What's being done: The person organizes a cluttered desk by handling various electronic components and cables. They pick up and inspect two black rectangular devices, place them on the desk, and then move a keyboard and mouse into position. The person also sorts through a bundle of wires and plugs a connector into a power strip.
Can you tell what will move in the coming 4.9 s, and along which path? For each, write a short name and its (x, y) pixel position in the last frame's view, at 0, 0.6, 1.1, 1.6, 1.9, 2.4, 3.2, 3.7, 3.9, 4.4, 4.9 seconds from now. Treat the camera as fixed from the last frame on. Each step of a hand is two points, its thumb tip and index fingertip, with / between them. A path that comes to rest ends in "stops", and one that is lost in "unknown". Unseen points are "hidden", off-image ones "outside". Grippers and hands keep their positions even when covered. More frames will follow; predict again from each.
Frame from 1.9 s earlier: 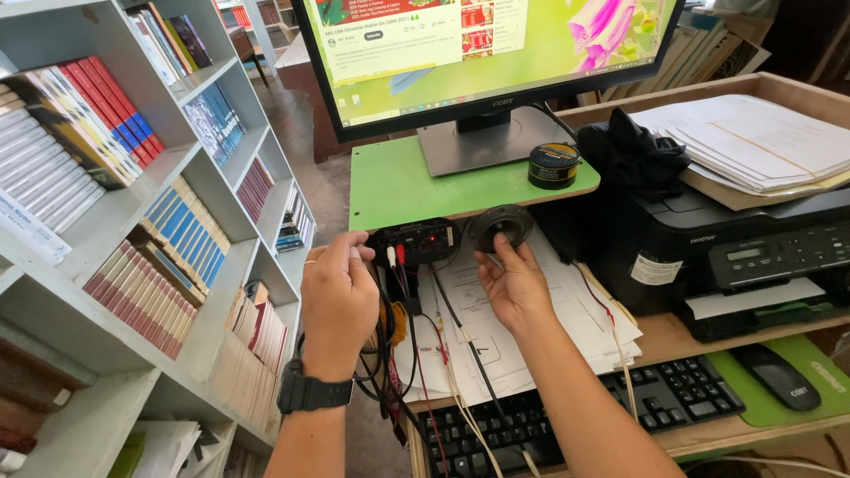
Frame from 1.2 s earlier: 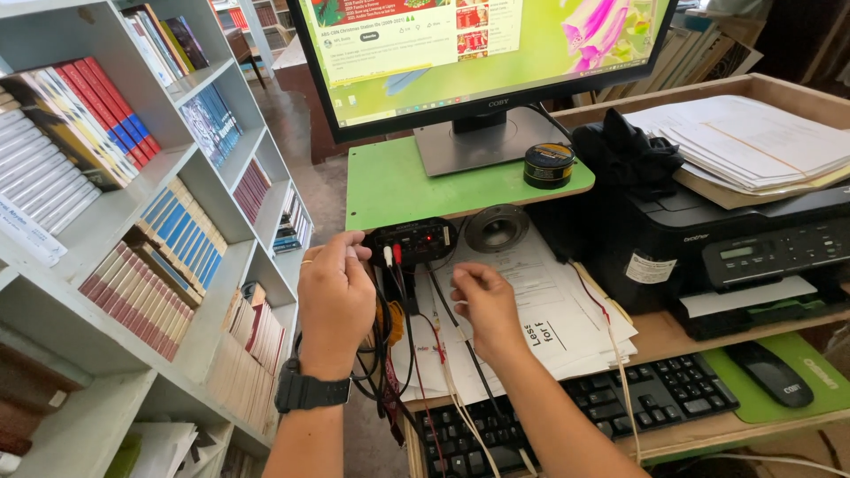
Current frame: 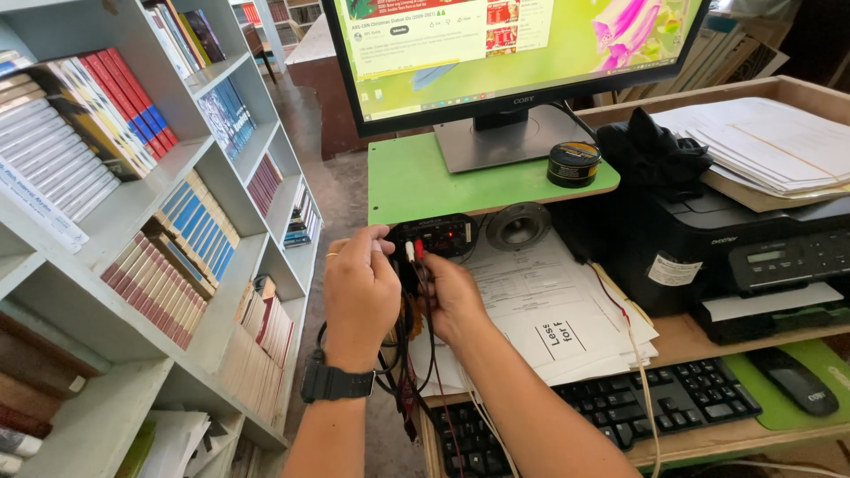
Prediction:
left hand: (371, 244)/(389, 233) (372, 243)/(390, 233) (372, 243)/(390, 233) (371, 243)/(388, 233) (370, 242)/(388, 233) (372, 242)/(389, 232) (372, 242)/(389, 233) (375, 245)/(391, 233) (375, 247)/(389, 231) (446, 369)/(451, 351) outside
right hand: (415, 254)/(421, 267) (412, 252)/(422, 262) (410, 253)/(422, 263) (406, 253)/(416, 259) (408, 251)/(416, 255) (412, 253)/(416, 258) (413, 257)/(414, 257) (427, 261)/(423, 257) (454, 289)/(447, 280) (606, 450)/(587, 437) outside

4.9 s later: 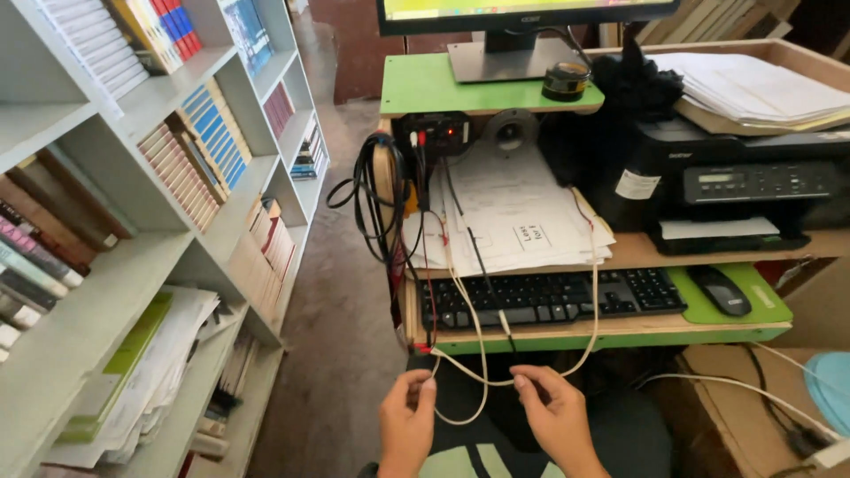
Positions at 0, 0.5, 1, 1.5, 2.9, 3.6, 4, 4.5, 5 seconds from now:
green-edged sliding keyboard tray: (595, 325) (595, 325) (595, 325) (595, 325) (567, 327) (571, 299) (576, 300) (577, 303) (579, 291)
cream wire with red connectors: (497, 382) (482, 378) (480, 372) (499, 367) (470, 367) stops
left hand: (429, 378)/(431, 373) (435, 352)/(432, 343) (438, 355)/(429, 326) (416, 349)/(411, 335) (455, 367)/(421, 330) (436, 319)/(407, 298) (402, 301)/(393, 295) (383, 302)/(387, 308) (397, 311)/(386, 308)
right hand: (520, 378)/(509, 371) (475, 392)/(467, 372) (450, 359)/(448, 339) (476, 343)/(471, 329) (623, 335)/(660, 324) (612, 316)/(650, 297) (601, 330)/(627, 308) (596, 331)/(624, 308) (592, 320)/(613, 292)

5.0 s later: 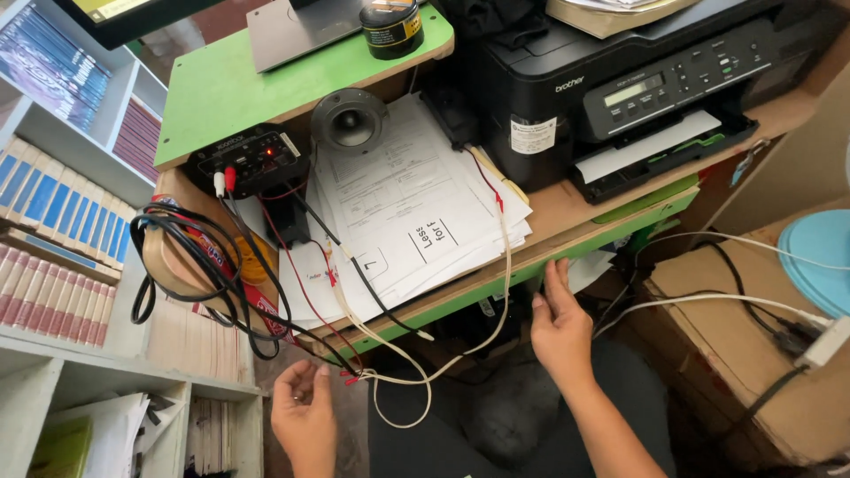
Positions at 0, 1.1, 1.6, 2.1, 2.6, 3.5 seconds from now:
left hand: (321, 369)/(309, 368) (318, 360)/(297, 350) (325, 358)/(296, 349) (329, 357)/(296, 349) (335, 360)/(296, 350) (341, 379)/(336, 368)
right hand: (538, 302)/(554, 262) (540, 297)/(533, 292) (536, 299)/(530, 293) (534, 300)/(528, 293) (543, 301)/(539, 292) (390, 227)/(388, 219)

